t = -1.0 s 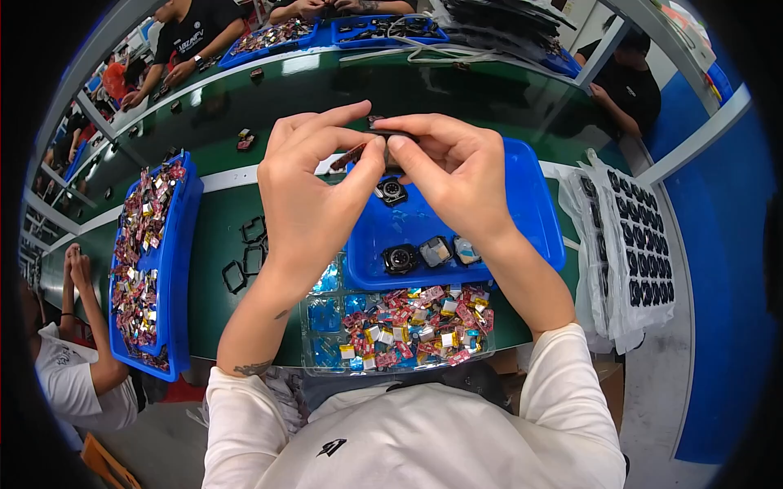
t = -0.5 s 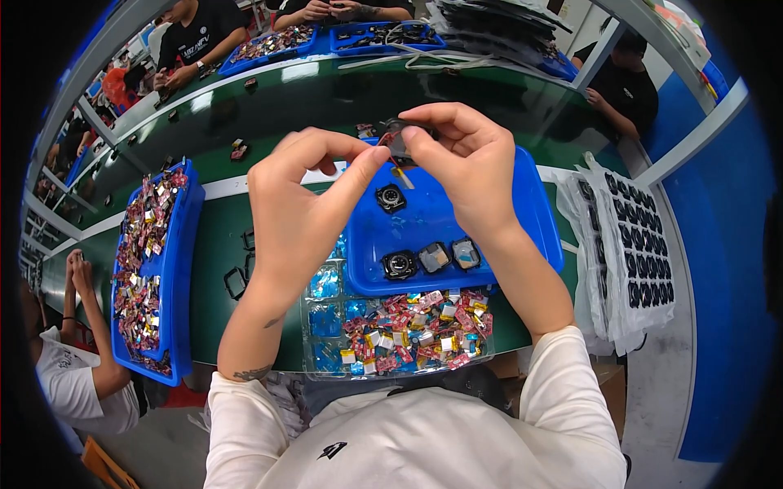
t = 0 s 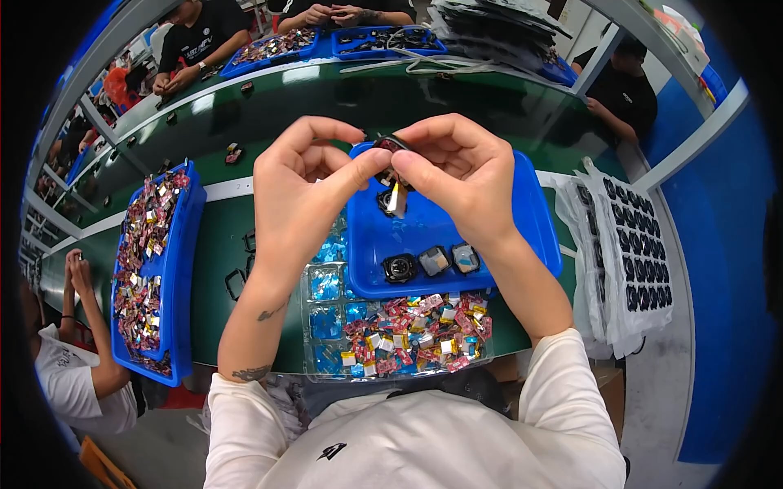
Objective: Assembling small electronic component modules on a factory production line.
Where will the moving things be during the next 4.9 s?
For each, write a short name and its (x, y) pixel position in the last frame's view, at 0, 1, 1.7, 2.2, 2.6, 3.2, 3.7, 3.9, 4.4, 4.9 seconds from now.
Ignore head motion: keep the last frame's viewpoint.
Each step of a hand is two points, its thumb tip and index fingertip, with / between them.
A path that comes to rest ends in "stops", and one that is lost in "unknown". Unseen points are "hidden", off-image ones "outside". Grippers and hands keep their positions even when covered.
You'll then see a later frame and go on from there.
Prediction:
black watch case with red circuit board and battery: (390, 156) (477, 131) (421, 140) stops
red circuit board with battery and wired speaker: hidden hidden (367, 328) (372, 282) (384, 210) (402, 195) (403, 169) (406, 164) (379, 181) (360, 185)
small red circuit board with battery: hidden hidden hidden (376, 295) (392, 224) (411, 206) (416, 164) (422, 161) (450, 234) (450, 234)
left hand: (379, 149)/(362, 142) (332, 111)/(319, 158) (374, 133)/(350, 177) (383, 168)/(368, 171) (371, 214)/(351, 199) (385, 191)/(386, 179) (366, 177)/(382, 152) (362, 171)/(371, 153) (378, 185)/(377, 174) (393, 191)/(388, 191)
right hand: (401, 154)/(400, 135) (481, 120)/(486, 121) (363, 330)/(374, 317) (393, 269)/(392, 271) (390, 191)/(392, 189) (410, 158)/(406, 156) (409, 185)/(392, 133) (431, 172)/(408, 144) (411, 179)/(414, 172) (425, 198)/(425, 194)

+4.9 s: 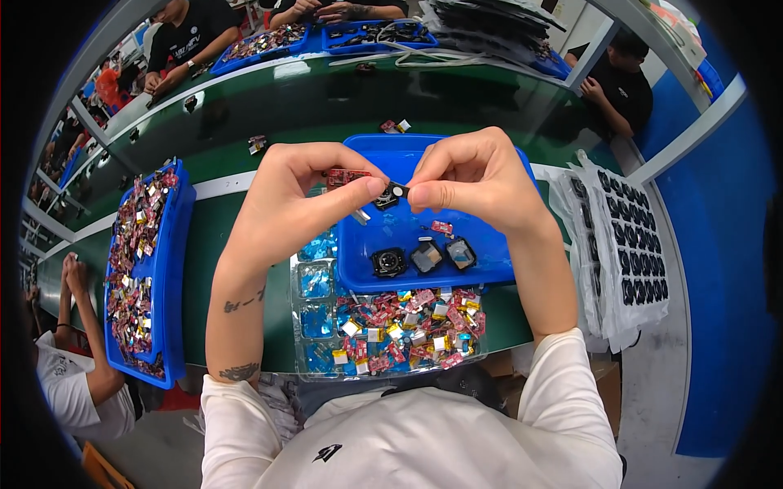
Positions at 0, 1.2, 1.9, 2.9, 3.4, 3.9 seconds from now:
red circuit board with battery and wired speaker: (346, 180) (338, 169) (319, 161) (340, 178) (344, 176) (377, 155)
black watch case: (387, 197) (398, 209) (397, 157) (382, 186) (381, 186) (396, 161)
left hand: (381, 185)/(376, 185) (367, 178)/(364, 181) (358, 158)/(357, 155) (362, 176)/(357, 170) (363, 171)/(358, 163) (365, 170)/(358, 168)
right hand: (414, 192)/(414, 188) (405, 214)/(393, 194) (405, 130)/(387, 133) (370, 184)/(356, 168) (379, 170)/(356, 155) (397, 148)/(380, 133)

